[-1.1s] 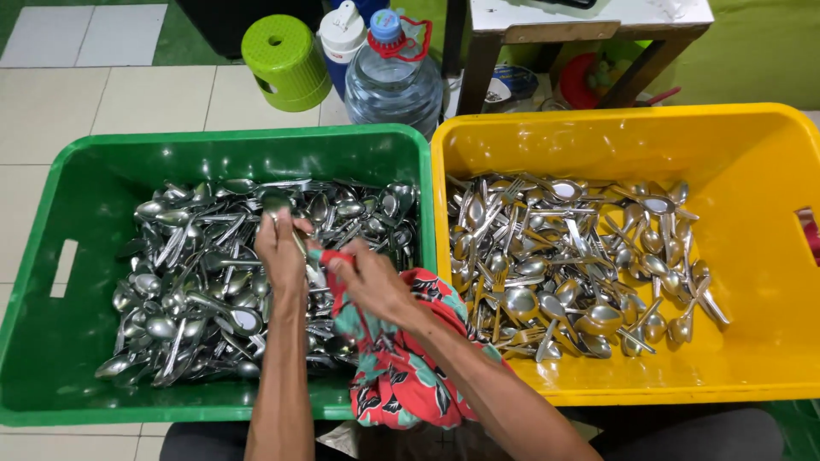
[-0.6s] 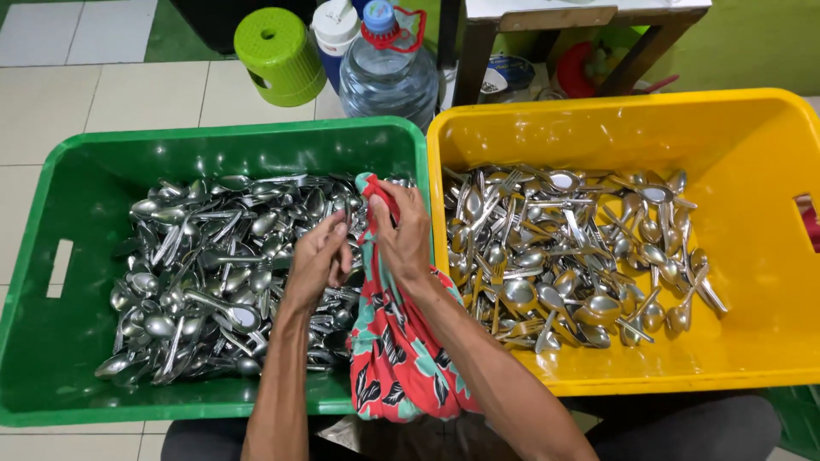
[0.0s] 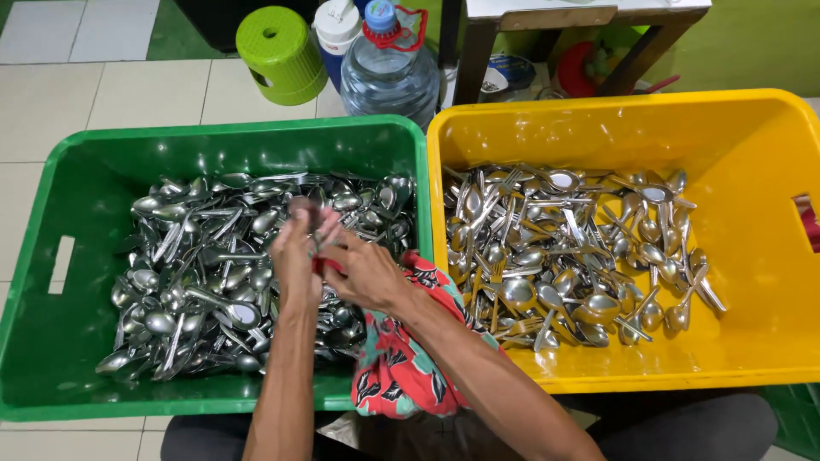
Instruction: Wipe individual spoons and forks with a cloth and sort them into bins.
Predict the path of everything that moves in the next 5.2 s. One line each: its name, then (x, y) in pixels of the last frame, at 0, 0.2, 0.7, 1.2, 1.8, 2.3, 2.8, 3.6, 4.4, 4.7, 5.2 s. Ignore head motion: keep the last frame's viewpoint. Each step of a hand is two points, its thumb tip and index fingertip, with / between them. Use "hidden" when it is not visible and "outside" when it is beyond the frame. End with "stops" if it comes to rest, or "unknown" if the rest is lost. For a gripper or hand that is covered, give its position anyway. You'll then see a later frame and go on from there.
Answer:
red floral cloth: (407, 352) (408, 352) (403, 351) (402, 350) (395, 336) (401, 345) (405, 345) (400, 345) (401, 341) (402, 336) (401, 328)
metal spoon: (311, 228) (252, 229) hidden hidden hidden hidden hidden hidden hidden hidden hidden
metal spoon: hidden hidden (311, 224) (328, 194) (306, 234) (340, 226) (335, 228) (317, 231) (342, 238) (354, 229) (350, 198)
left hand: (299, 216)/(308, 210) (221, 225)/(218, 228) (312, 227)/(301, 230) (348, 240)/(332, 222) (288, 243)/(304, 243) (336, 246)/(343, 257) (333, 250)/(345, 260) (320, 244)/(334, 254) (335, 256)/(339, 267) (347, 250)/(349, 250) (352, 236)/(345, 219)
right hand: (325, 275)/(316, 263) (345, 301)/(349, 301) (346, 300)/(350, 300) (348, 305)/(354, 302) (339, 260)/(331, 245) (352, 221)/(349, 211) (340, 227)/(339, 221) (330, 229)/(322, 202) (350, 211)/(346, 213) (346, 209)/(350, 215) (346, 212)/(353, 231)

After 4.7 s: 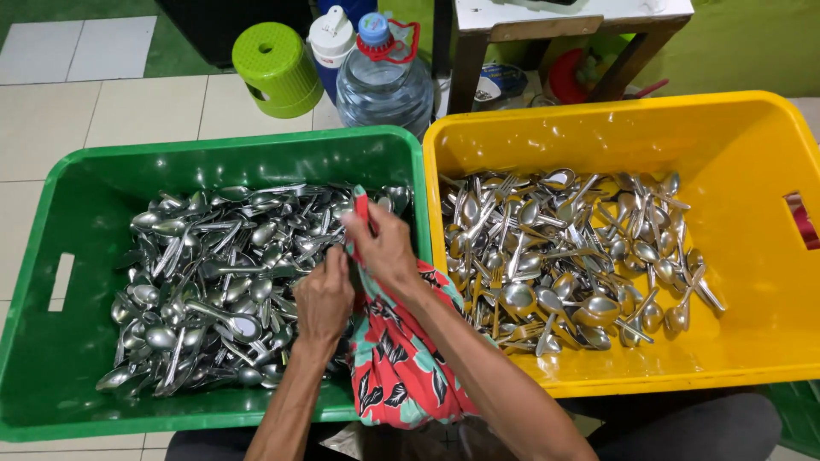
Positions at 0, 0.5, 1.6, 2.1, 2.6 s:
metal spoon: (350, 241) (345, 210) hidden hidden hidden
metal spoon: hidden hidden (258, 225) (309, 237) (297, 246)
left hand: (344, 262)/(346, 262) (348, 248)/(340, 231) (251, 218)/(285, 227) (291, 214)/(332, 222) (270, 210)/(301, 228)
right hand: (341, 221)/(346, 227) (341, 224)/(349, 243) (372, 226)/(367, 253) (338, 260)/(332, 236) (333, 271)/(329, 294)

